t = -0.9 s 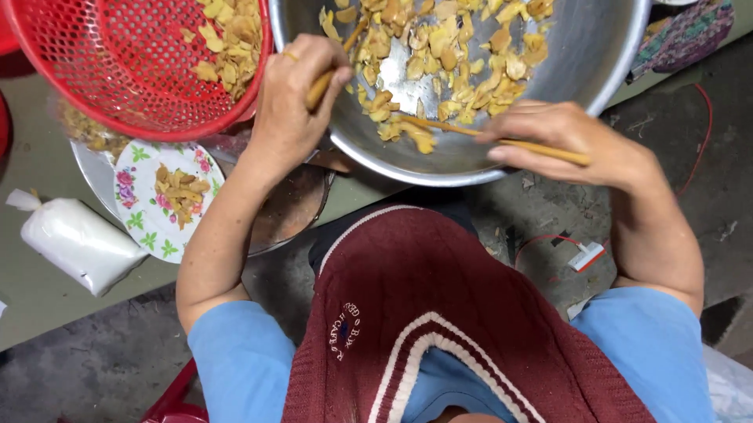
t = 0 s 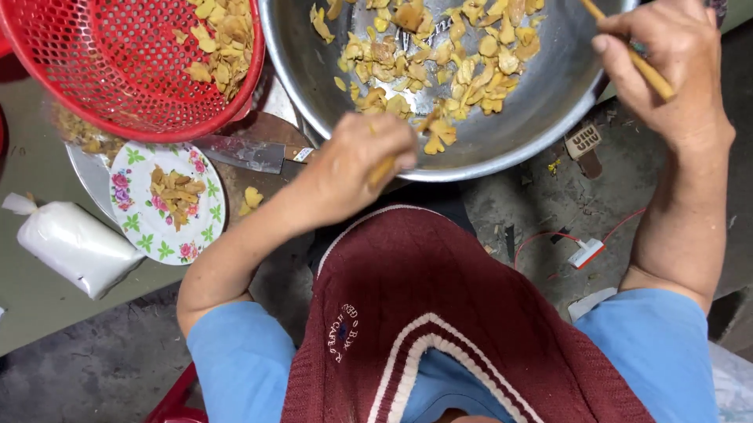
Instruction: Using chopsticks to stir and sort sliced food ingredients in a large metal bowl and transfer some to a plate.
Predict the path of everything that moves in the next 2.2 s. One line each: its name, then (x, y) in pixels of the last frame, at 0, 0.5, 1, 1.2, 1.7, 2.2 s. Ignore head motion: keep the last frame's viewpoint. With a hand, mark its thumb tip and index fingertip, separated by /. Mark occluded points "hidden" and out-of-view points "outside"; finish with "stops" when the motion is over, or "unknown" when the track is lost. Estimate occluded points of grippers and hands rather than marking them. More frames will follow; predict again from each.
wooden chopstick: (398, 153) (348, 127) (378, 53) (408, 101) (355, 132) (354, 53)
wooden chopstick: (614, 33) (601, 99) (537, 140) (616, 76) (514, 155) (476, 115)
batch of yellow ginger slices: (433, 65) (429, 62) (439, 61) (432, 49) (427, 59) (439, 56)
left hand: (410, 145)/(399, 163) (366, 122)/(361, 123) (392, 59)/(386, 56) (433, 89)/(419, 105) (377, 137)/(369, 133) (366, 26)/(368, 33)
right hand: (589, 47)/(594, 45) (581, 99)/(578, 97) (529, 136)/(525, 137) (599, 72)/(600, 79) (511, 158)/(501, 153) (463, 112)/(461, 107)

